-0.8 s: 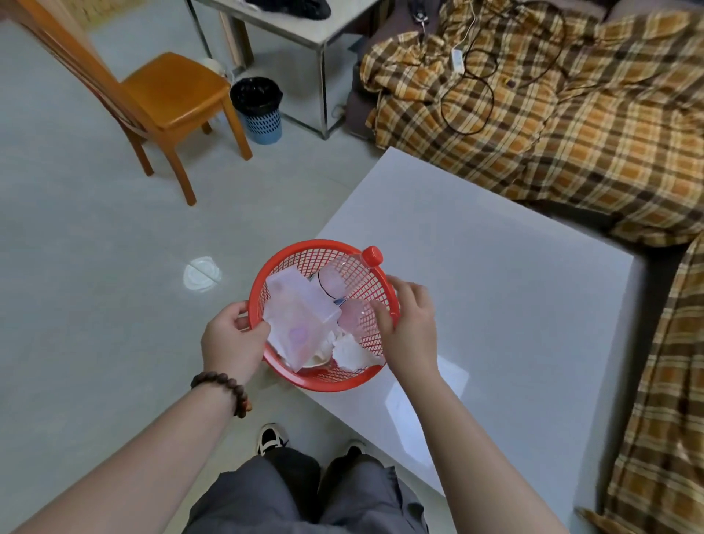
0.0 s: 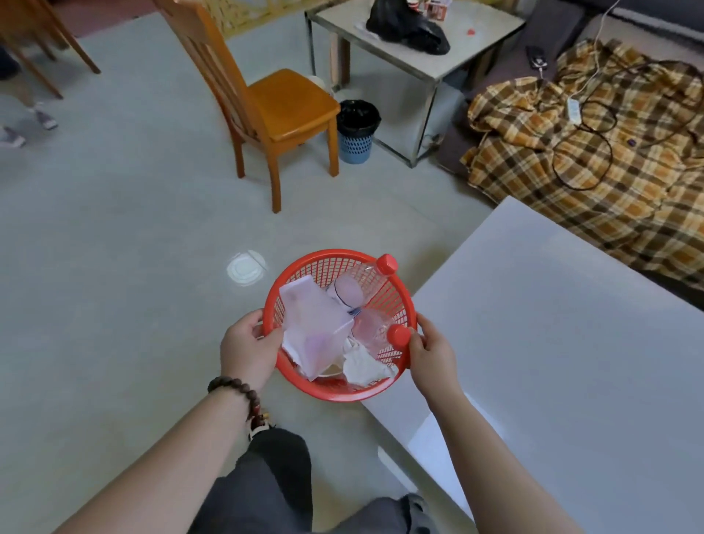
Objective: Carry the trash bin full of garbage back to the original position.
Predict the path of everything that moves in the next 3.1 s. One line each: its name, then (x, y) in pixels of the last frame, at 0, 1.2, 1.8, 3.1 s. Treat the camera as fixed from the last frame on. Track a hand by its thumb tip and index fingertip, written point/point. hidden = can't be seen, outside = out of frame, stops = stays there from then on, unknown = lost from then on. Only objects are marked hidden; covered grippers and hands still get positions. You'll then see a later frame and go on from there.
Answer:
red plastic mesh trash bin with garbage: (340, 325) (379, 123) (416, 88) (433, 157)
left hand: (279, 328)/(286, 326) (345, 106)/(348, 109) (386, 75)/(385, 81) (424, 152)/(423, 146)
right hand: (412, 331)/(399, 313) (419, 139)/(423, 139) (445, 101)/(450, 103) (446, 173)/(446, 171)

